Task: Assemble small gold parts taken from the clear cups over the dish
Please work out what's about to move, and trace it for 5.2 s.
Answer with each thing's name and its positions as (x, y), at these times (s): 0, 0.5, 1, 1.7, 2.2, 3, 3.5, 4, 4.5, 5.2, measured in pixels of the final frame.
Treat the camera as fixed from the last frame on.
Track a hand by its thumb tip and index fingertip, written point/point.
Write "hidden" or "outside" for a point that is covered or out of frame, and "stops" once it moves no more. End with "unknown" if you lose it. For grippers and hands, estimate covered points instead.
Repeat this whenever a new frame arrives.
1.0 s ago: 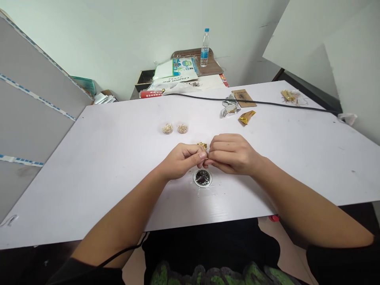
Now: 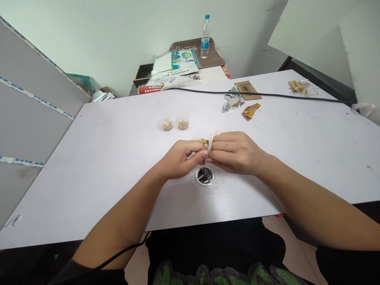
small gold sleeve: (209, 155) (209, 156) (213, 161) (213, 162) (216, 162) (217, 161) (217, 163) hidden hidden hidden
left hand: (209, 153)/(200, 164) (209, 152)/(200, 165) (215, 158)/(204, 171) (217, 157)/(205, 169) (217, 154)/(210, 168) (217, 152)/(214, 170) (218, 159)/(207, 170) (220, 163)/(206, 173) (218, 158)/(203, 169) (209, 148)/(205, 160)
right hand: (204, 161)/(221, 163) (206, 162)/(212, 162) (211, 165)/(213, 166) (210, 166)/(210, 168) (212, 165)/(213, 167) (210, 162)/(214, 166) (212, 165)/(213, 168) (212, 167)/(218, 171) (209, 162)/(215, 168) (210, 156)/(214, 160)

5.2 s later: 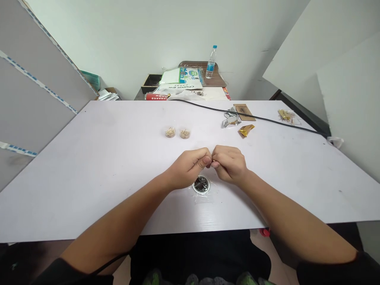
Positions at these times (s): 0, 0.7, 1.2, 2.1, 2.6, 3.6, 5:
left hand: (212, 157)/(206, 168) (212, 158)/(206, 160) (208, 148)/(203, 156) (207, 146)/(202, 154) (205, 147)/(202, 159) (209, 149)/(205, 161) (208, 151)/(200, 161)
right hand: (212, 164)/(214, 169) (214, 152)/(205, 148) (211, 150)/(214, 150) (212, 148)/(205, 145) (215, 148)/(214, 145) (212, 151)/(212, 151) (208, 150)/(220, 152)

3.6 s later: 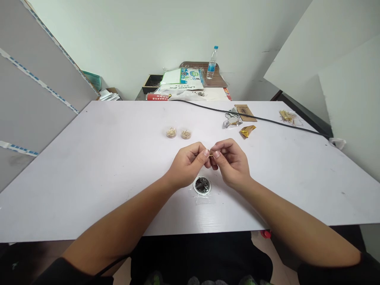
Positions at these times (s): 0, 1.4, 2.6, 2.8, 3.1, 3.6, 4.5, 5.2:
left hand: (211, 150)/(206, 162) (210, 151)/(202, 162) (202, 154)/(199, 165) (204, 155)/(201, 164) (205, 152)/(200, 162) (204, 149)/(201, 158) (204, 142)/(203, 145) (202, 119)/(203, 124)
right hand: (214, 152)/(214, 151) (210, 151)/(222, 153) (203, 155)/(209, 151) (203, 155)/(207, 151) (204, 152)/(206, 150) (208, 149)/(209, 148) (243, 124)/(246, 122) (228, 136)/(226, 134)

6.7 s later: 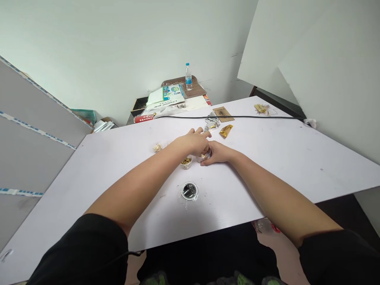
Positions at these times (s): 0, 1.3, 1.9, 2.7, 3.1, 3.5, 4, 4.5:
left hand: (199, 155)/(199, 157) (197, 159)/(199, 162) (205, 155)/(203, 158) (192, 148)/(190, 150) (195, 145)/(194, 148) (193, 147)/(191, 147) (178, 150)/(177, 150) (172, 163)/(173, 164)
right hand: (202, 165)/(201, 154) (202, 166)/(198, 156) (202, 166)/(199, 156) (193, 149)/(198, 155) (196, 145)/(198, 152) (192, 148)/(193, 154) (185, 154)/(186, 158) (187, 163)/(183, 163)

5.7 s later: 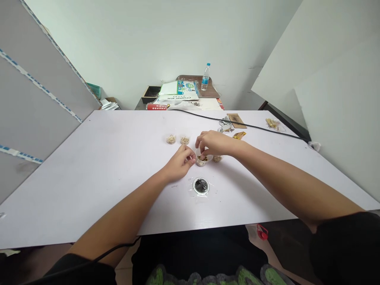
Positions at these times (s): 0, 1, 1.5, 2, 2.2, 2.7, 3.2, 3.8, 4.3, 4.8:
small gold pin: hidden hidden (197, 153) (200, 158) (202, 159) (204, 162) stops
small gold sleeve: hidden hidden (202, 152) (205, 157) (204, 159) stops
left hand: (194, 159)/(194, 161) (193, 157)/(192, 158) (197, 154)/(195, 153) (202, 155)/(198, 161) (205, 156)/(200, 165) (207, 156)/(201, 170) (208, 156)/(201, 170) (205, 156)/(201, 167) stops
right hand: (203, 155)/(203, 156) (202, 141)/(205, 144) (204, 152)/(202, 151) (206, 155)/(205, 158) (208, 153)/(207, 163) (207, 152)/(209, 168) stops

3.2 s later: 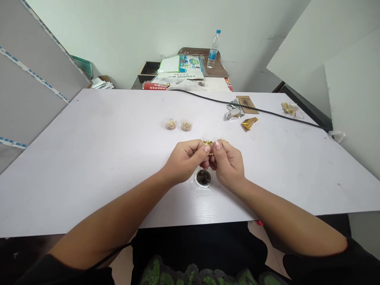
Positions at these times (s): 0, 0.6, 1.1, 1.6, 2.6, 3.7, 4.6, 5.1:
left hand: (214, 146)/(204, 162) (211, 146)/(205, 159) (209, 147)/(205, 159) (208, 145)/(205, 158) (206, 146)/(202, 160) (206, 144)/(202, 158) (206, 145)/(201, 158) (183, 131)/(183, 141)
right hand: (215, 142)/(214, 160) (218, 142)/(216, 161) (218, 142)/(214, 160) (217, 141)/(213, 159) (216, 141)/(212, 159) (217, 141)/(211, 158) (212, 139)/(210, 158) (231, 130)/(228, 135)

